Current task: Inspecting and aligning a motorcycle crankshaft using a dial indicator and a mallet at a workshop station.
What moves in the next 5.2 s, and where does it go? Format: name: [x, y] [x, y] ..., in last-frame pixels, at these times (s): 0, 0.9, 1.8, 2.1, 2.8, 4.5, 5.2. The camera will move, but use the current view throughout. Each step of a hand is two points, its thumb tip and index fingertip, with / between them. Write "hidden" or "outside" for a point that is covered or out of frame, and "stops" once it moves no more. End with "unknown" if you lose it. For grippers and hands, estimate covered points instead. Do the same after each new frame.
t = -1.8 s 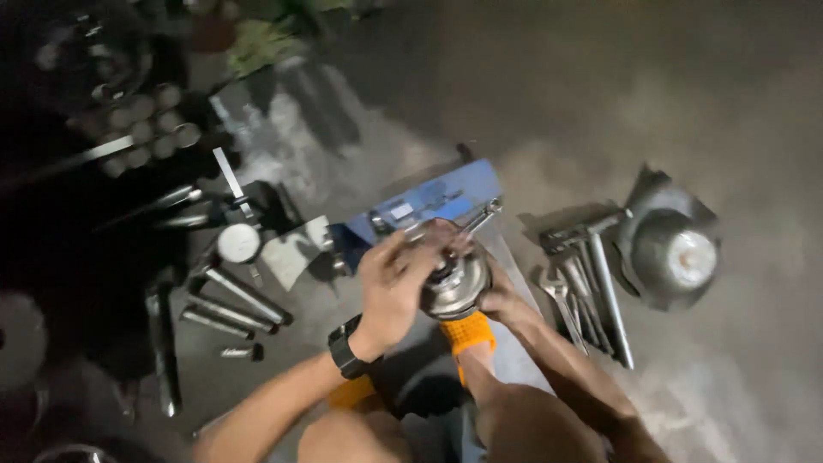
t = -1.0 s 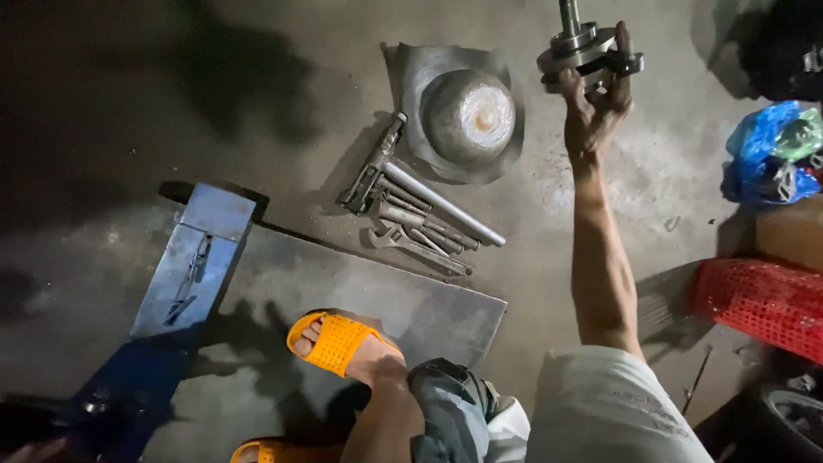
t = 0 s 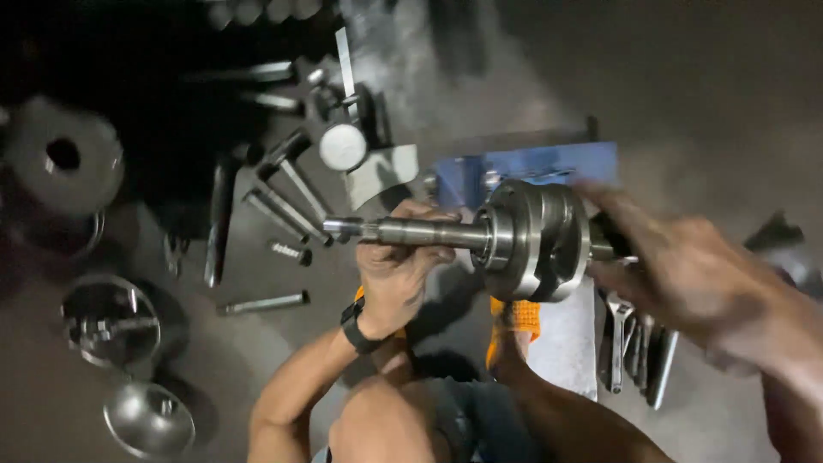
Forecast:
steel crankshaft with connecting rod: [536, 240] [470, 200] [482, 196] [484, 198] [491, 198] [494, 201] [477, 200]
left hand: [451, 244]/[452, 245] [420, 213]/[421, 213] [425, 268]/[426, 255] [430, 275]/[433, 265] [431, 275]/[433, 266] [429, 272]/[433, 264] [418, 259]/[426, 254]
right hand: [589, 293]/[587, 203] [514, 201]/[507, 189] [541, 182]/[547, 189] [539, 193]/[546, 190] [543, 190]/[551, 187] [547, 193]/[552, 189] [528, 199]/[534, 186]

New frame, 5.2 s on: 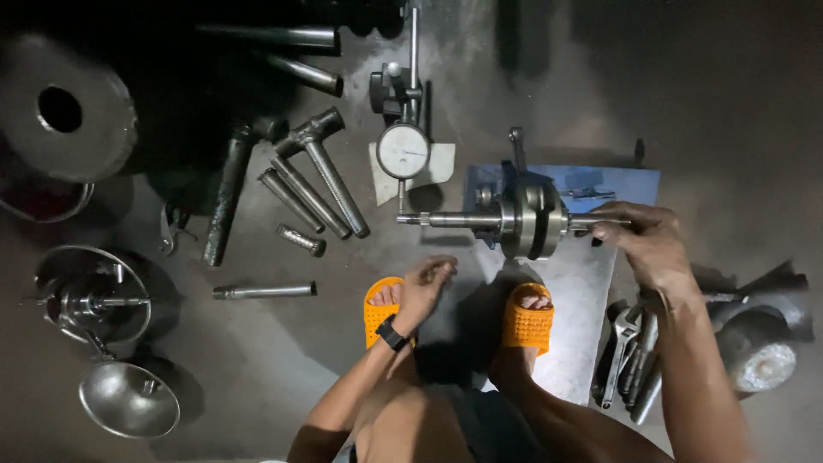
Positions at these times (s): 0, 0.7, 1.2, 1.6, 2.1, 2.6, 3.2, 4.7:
left hand: [448, 266]/[455, 261] [425, 210]/[423, 198] [484, 219]/[487, 203] [483, 219]/[486, 206] [497, 244]/[462, 188] [500, 244]/[466, 190] [495, 247]/[483, 222] [490, 255]/[468, 197]
right hand: [591, 229]/[593, 214] [585, 243]/[591, 197] [593, 212]/[592, 234] [590, 214]/[586, 229] [589, 229]/[591, 217] [588, 217]/[586, 227] [594, 219]/[587, 229] [612, 223]/[594, 214]

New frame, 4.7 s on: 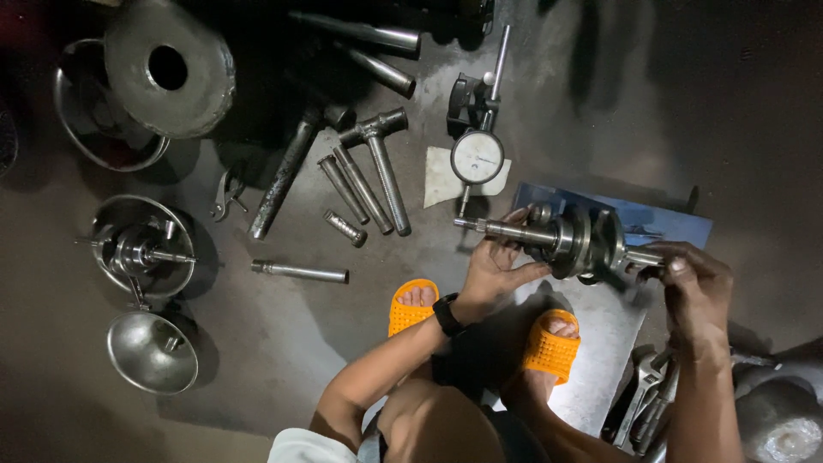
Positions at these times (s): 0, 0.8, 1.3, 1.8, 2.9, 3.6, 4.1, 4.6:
steel crankshaft with connecting rod: [588, 243] [586, 245] [585, 244] [585, 244] [589, 249] [735, 386] outside outside
left hand: [543, 273]/[528, 213] [538, 273]/[530, 225] [536, 275]/[527, 224] [537, 275]/[534, 232] [525, 248]/[527, 238] outside [573, 227]/[593, 197] [456, 119]/[476, 116]
right hand: [674, 262]/[652, 251] [654, 268]/[656, 252] [674, 262]/[653, 242] [651, 272]/[650, 254] [639, 273]/[653, 251] [685, 387]/[651, 374] outside outside

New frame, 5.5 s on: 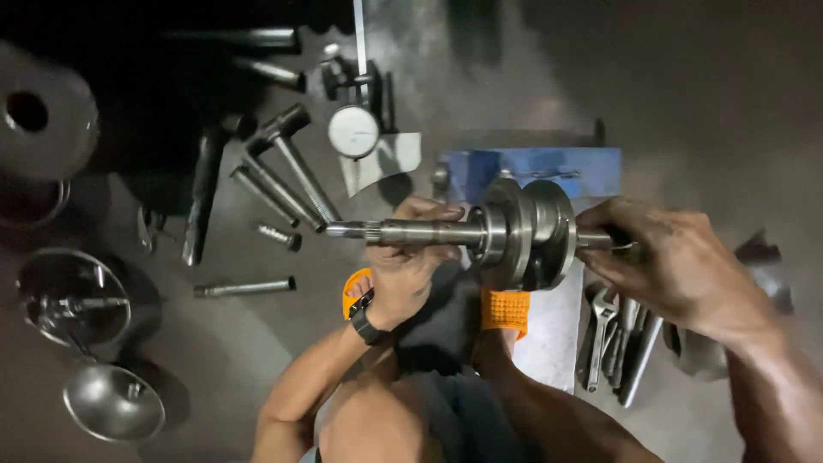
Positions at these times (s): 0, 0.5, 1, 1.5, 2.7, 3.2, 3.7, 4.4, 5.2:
steel crankshaft with connecting rod: [527, 235] [488, 204] [489, 199] [490, 197] [514, 199] [498, 197] [503, 198] [499, 197] [432, 189]
left hand: [456, 242]/[455, 218] [443, 218]/[437, 205] [451, 216]/[440, 200] [434, 229]/[417, 199] [430, 277]/[430, 259] [428, 276]/[430, 261] [428, 280]/[429, 259] [344, 116]/[335, 56] [364, 97]/[348, 61]
right hand: [591, 263]/[586, 227] [530, 214]/[529, 191] [526, 207]/[527, 185] [552, 195]/[549, 173] [626, 202]/[589, 194] [546, 209]/[549, 186] [555, 195]/[557, 199] [550, 194]/[550, 198] [258, 135]/[261, 116]

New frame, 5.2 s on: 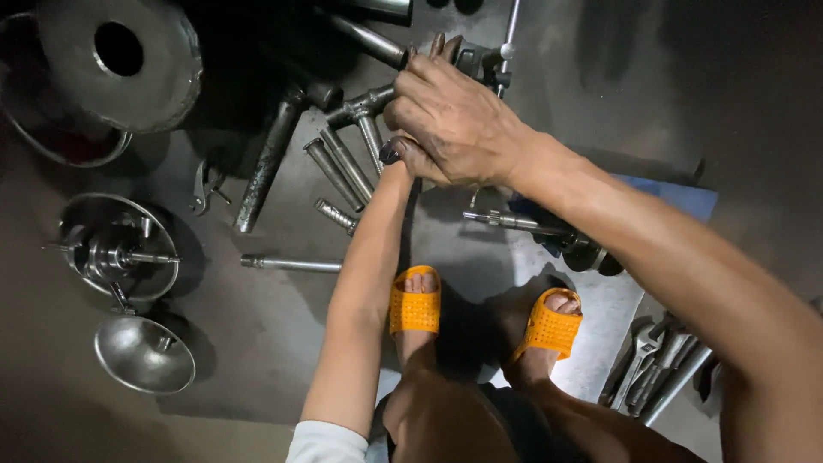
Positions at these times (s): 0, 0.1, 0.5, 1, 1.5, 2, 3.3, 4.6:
left hand: [462, 92]/[454, 49] [462, 93]/[454, 50] [464, 89]/[454, 46] [460, 106]/[449, 48] stops
right hand: [394, 143]/[400, 122] [391, 141]/[396, 119] [401, 128]/[408, 109] [685, 173]/[675, 156] [685, 236]/[677, 251] [662, 253]/[658, 245] [661, 257]/[657, 245] [666, 246]/[657, 255]

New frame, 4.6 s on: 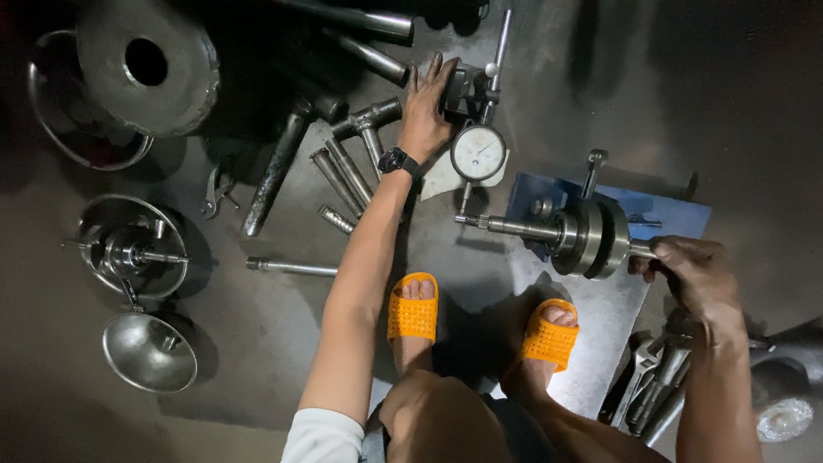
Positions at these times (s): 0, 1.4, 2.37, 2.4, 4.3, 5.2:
left hand: [464, 115]/[452, 62] [455, 116]/[451, 61] [444, 115]/[452, 59] [446, 114]/[453, 60] stops
right hand: [660, 247]/[654, 258] [659, 260]/[651, 233] [687, 252]/[657, 242] [685, 251]/[659, 245] [665, 256]/[649, 254] [677, 240]/[687, 243]

